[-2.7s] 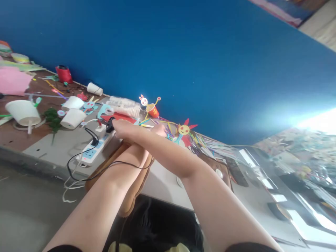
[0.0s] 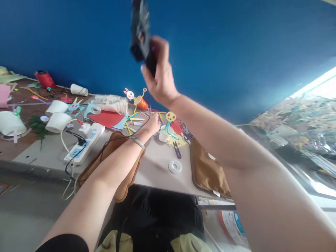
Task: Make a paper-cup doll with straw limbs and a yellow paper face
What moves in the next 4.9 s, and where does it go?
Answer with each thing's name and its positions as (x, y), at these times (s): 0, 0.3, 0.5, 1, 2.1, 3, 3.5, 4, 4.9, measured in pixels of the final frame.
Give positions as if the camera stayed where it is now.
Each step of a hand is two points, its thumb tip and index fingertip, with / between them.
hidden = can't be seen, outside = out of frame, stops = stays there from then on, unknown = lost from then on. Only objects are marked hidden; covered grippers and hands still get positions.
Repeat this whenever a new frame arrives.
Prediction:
black hot glue gun: (142, 39) (105, 110) (94, 120) (98, 125) stops
paper-cup doll with yellow face and red ears: (167, 129) (173, 119) (173, 120) (171, 125) (169, 129) (172, 129) (174, 131) stops
left hand: (159, 121)/(160, 117) (163, 121)/(161, 116) (163, 123)/(161, 116) (159, 120)/(160, 115) (166, 130)/(161, 126) (165, 129)/(163, 128) (165, 130)/(164, 130) stops
right hand: (146, 63)/(141, 45) (119, 115)/(109, 98) (108, 126)/(98, 111) (107, 129)/(100, 116) (185, 149)/(185, 147) (196, 150)/(195, 148) (181, 131)/(182, 135) (169, 126)/(172, 131) (169, 126)/(171, 131)

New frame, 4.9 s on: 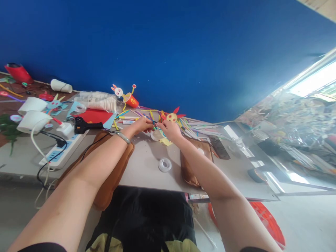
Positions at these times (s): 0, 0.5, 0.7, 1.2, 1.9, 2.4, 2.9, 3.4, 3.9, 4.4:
dark-handled scissors: hidden hidden hidden (180, 134) (172, 129) (172, 130) (176, 131) stops
left hand: (154, 127)/(153, 129) (154, 126)/(152, 129) (153, 127)/(152, 128) (151, 130)/(149, 130) (154, 132)/(151, 131) (154, 133)/(151, 133) (156, 132)/(153, 130) (163, 129)/(157, 128) stops
right hand: (158, 123)/(161, 129) (160, 121)/(165, 128) (168, 119)/(171, 127) (172, 139)/(181, 137) (159, 136)/(170, 130) (159, 136)/(171, 131) (164, 138)/(174, 132) (166, 138)/(174, 132) (166, 135)/(175, 132) (165, 133)/(175, 132)

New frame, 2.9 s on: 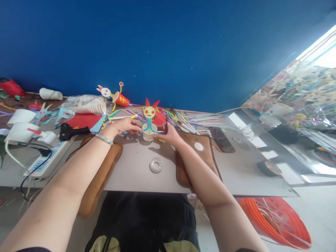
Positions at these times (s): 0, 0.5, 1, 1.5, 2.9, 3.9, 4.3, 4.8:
paper-cup doll with yellow face and red ears: (149, 125) (149, 126) (148, 127) (147, 126) (145, 126) (157, 129) (161, 127) (160, 126)
left hand: (143, 131)/(142, 129) (151, 126)/(146, 126) (150, 128)/(148, 127) (150, 128)/(145, 128) (139, 139)/(144, 125) (152, 140)/(154, 136) (156, 144)/(161, 133) (160, 139)/(155, 138)
right hand: (153, 136)/(165, 128) (155, 136)/(165, 129) (155, 132)/(166, 128) (154, 131)/(166, 128) (167, 134)/(169, 132) (154, 130)/(154, 129) (157, 127)/(161, 127) (161, 125)/(162, 128)

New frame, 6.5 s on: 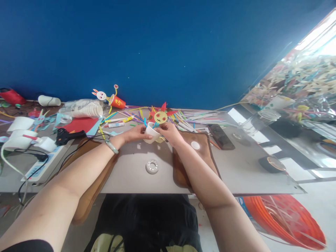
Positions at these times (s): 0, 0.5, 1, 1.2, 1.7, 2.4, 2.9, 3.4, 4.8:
paper-cup doll with yellow face and red ears: (154, 127) (147, 117) (145, 118) (146, 121) (143, 122) (148, 120) (147, 121) (141, 125) (141, 124)
left hand: (154, 138)/(154, 134) (150, 129)/(151, 126) (149, 129)/(149, 126) (148, 132)/(148, 125) (143, 134)/(145, 126) (142, 132)/(144, 123) (146, 133)/(147, 124) (136, 136)/(142, 125) (139, 135)/(143, 125)
right hand: (153, 128)/(154, 128) (165, 115)/(163, 119) (153, 128)/(156, 122) (152, 131)/(156, 122) (155, 135)/(154, 128) (153, 135)/(152, 128) (149, 134)/(151, 120) (149, 134)/(145, 128) (154, 130)/(150, 123)

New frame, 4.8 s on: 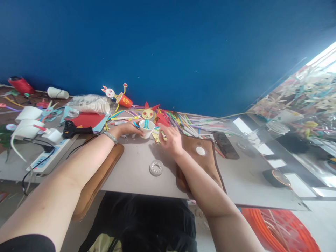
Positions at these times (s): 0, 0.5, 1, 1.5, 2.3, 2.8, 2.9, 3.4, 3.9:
paper-cup doll with yellow face and red ears: (147, 125) (141, 111) (141, 112) (142, 113) (141, 112) (143, 115) (143, 117) (145, 118) (146, 119)
dark-handled scissors: hidden (169, 134) (170, 133) (173, 130) stops
left hand: (145, 135)/(149, 126) (143, 125)/(147, 118) (144, 124)/(147, 117) (143, 125)/(146, 119) (143, 124)/(146, 118) (143, 127)/(147, 120) (144, 128)/(147, 121) (144, 130)/(148, 121) (145, 131)/(148, 122)
right hand: (160, 132)/(157, 124) (170, 139)/(171, 137) (171, 139)/(172, 135) (173, 134)/(173, 131) (172, 133)/(173, 130) (173, 130)/(174, 126) (172, 127)/(175, 125) (169, 124)/(174, 125) (167, 125)/(171, 128)

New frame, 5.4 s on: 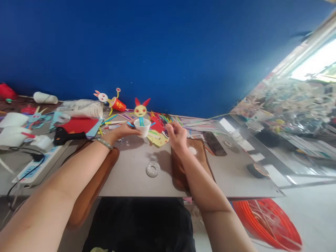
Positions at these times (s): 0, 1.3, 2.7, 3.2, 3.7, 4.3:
dark-handled scissors: (170, 128) (144, 130) (144, 130) (144, 130) (145, 130) (161, 134)
left hand: (142, 133)/(144, 124) (145, 139)/(147, 130) (145, 140)/(146, 132) (145, 140)/(147, 132) (145, 140)/(146, 133) (141, 129)/(143, 124)
right hand: (167, 123)/(167, 129) (141, 129)/(149, 132) (141, 129)/(147, 133) (142, 129)/(148, 134) (142, 128)/(149, 134) (160, 134)/(160, 134)

